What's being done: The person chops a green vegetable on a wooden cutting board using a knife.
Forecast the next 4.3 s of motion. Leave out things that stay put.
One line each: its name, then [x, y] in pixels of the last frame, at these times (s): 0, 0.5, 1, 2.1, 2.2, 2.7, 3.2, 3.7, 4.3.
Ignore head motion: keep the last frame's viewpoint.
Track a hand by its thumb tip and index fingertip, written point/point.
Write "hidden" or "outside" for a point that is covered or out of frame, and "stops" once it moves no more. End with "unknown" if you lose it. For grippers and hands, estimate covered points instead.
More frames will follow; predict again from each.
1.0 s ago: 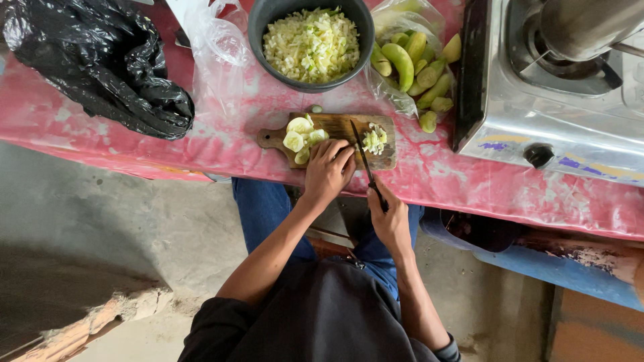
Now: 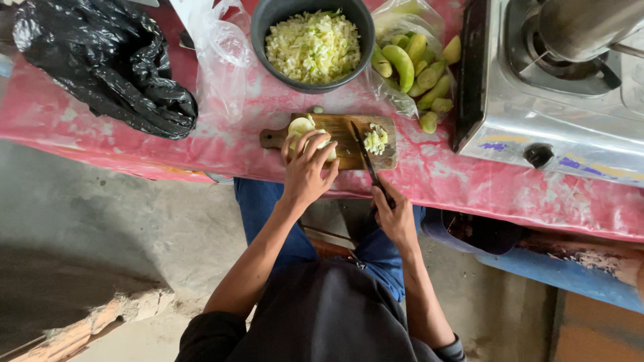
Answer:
black-handled kitchen knife: [370, 168] [367, 170] [375, 169] [385, 171] [384, 174] [379, 175] [379, 176] [370, 176] [366, 173]
small stack of green vegetable slices: [325, 149] [324, 150] [326, 148] [359, 151] [359, 153] [355, 155] [354, 149] [357, 145] [355, 143]
left hand: [336, 162]/[333, 144] [333, 165]/[325, 153] [327, 158]/[323, 153] [359, 156]/[359, 155] [357, 174]/[358, 164] [354, 159]/[361, 147] [356, 143]/[354, 131] [350, 157]/[353, 146] [351, 155]/[351, 149]
right hand: [373, 190]/[374, 175] [373, 193]/[373, 178] [379, 191]/[379, 177] [386, 194]/[388, 179] [385, 197]/[388, 181] [377, 203]/[381, 189] [378, 202]/[380, 188] [368, 202]/[375, 186] [366, 193]/[373, 177]

